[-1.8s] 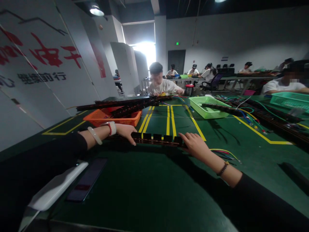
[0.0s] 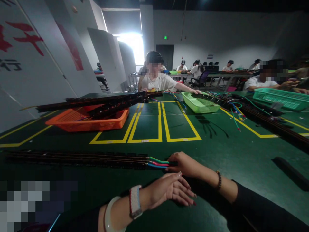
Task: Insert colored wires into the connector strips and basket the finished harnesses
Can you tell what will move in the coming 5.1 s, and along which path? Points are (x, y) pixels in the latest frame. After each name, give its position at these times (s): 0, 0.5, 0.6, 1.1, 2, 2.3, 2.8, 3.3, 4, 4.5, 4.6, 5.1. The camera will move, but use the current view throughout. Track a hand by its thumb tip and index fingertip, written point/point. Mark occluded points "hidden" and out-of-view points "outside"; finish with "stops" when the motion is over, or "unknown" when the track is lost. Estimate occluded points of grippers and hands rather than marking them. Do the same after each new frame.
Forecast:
left hand: (180, 171)/(189, 189) (168, 159)/(174, 161) (168, 160)/(171, 162) (167, 159)/(171, 162) (166, 156)/(176, 161) (167, 157)/(177, 163) (169, 159)/(176, 161) (169, 159)/(178, 163) (168, 160)/(174, 163) (173, 164)/(181, 169) (176, 167)/(182, 172) (177, 169)/(181, 177)
right hand: (167, 170)/(171, 170) (170, 166)/(170, 166) (169, 166)/(169, 166) (175, 167)/(176, 165) (181, 155)/(183, 153) (177, 148)/(180, 147) (177, 157)/(183, 154) (178, 157)/(185, 159) (175, 163)/(181, 160) (185, 163)/(175, 163) (184, 163)/(175, 164) (174, 157)/(171, 148)

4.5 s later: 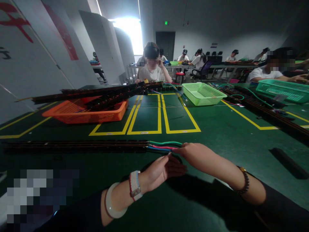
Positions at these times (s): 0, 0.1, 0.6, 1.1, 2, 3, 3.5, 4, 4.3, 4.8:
left hand: (172, 155)/(179, 159) (174, 157)/(181, 162) (175, 159)/(179, 166) (175, 156)/(181, 162) (168, 149)/(171, 150) (165, 145)/(176, 151) (167, 148)/(176, 152) stops
right hand: (184, 154)/(174, 153) (183, 153)/(174, 154) (173, 148)/(170, 140) (171, 153)/(174, 151) (171, 156)/(169, 156) (180, 147)/(181, 145) (176, 142)/(180, 141) (175, 153)/(183, 156) (176, 145)/(184, 147) (175, 146)/(184, 147)

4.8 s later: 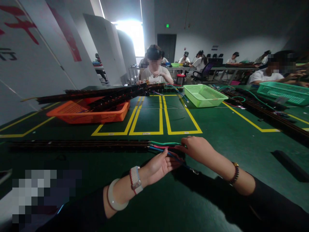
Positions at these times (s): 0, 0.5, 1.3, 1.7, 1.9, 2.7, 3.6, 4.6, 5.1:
left hand: (167, 148)/(177, 155) (169, 149)/(178, 155) (175, 156)/(180, 166) (176, 157)/(181, 165) (176, 157)/(182, 165) (168, 149)/(173, 152) (167, 146)/(176, 152) (168, 148)/(177, 153) (167, 148)/(178, 154)
right hand: (177, 147)/(185, 149) (184, 158)/(176, 157) (173, 149)/(172, 142) (170, 153)/(173, 151) (171, 153)/(172, 151) (172, 155)/(171, 154) (184, 155)/(181, 153) (175, 154)/(186, 156) (176, 148)/(187, 148)

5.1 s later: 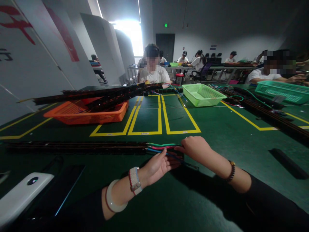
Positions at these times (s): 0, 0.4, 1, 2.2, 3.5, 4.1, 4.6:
left hand: (166, 148)/(177, 154) (166, 148)/(174, 154) (168, 149)/(175, 154) (173, 155)/(175, 166) (165, 147)/(172, 151) (166, 146)/(175, 151) (168, 148)/(175, 151)
right hand: (175, 147)/(186, 148) (175, 145)/(185, 147) (181, 158)/(176, 157) (171, 152)/(171, 148) (178, 156)/(177, 155) (180, 143)/(183, 143) (177, 143)/(183, 143)

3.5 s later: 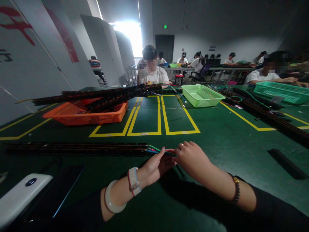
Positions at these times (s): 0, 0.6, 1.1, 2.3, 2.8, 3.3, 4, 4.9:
left hand: (165, 148)/(171, 151) (165, 147)/(174, 151) (167, 149)/(174, 152) (165, 149)/(171, 153) (166, 149)/(173, 152) (172, 156)/(178, 164) (192, 202)/(184, 206) (189, 200)/(181, 200)
right hand: (177, 157)/(176, 156) (179, 143)/(182, 144) (177, 144)/(183, 144) (174, 145)/(182, 146) (179, 158)/(168, 152) (180, 154)/(171, 155) (169, 154)/(169, 147) (166, 151)/(173, 152)

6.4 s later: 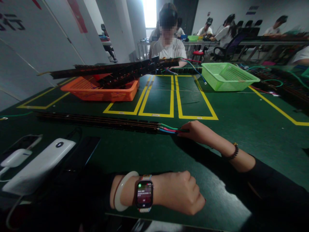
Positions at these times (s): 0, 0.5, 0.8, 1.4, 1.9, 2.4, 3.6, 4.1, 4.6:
left hand: (197, 198)/(192, 197) (196, 197)/(191, 197) (195, 196)/(191, 196) (202, 183)/(199, 181) (178, 130)/(184, 134) (179, 131)/(181, 133) (180, 129)/(185, 134) (179, 129)/(187, 134) (183, 132)/(189, 136)
right hand: (179, 135)/(182, 135) (179, 135)/(183, 135) (179, 135)/(183, 136) (179, 135)/(182, 135) (183, 136)/(183, 138) (185, 137)/(183, 133) (189, 121)/(193, 123) (189, 135)/(199, 137) (191, 133)/(198, 138)

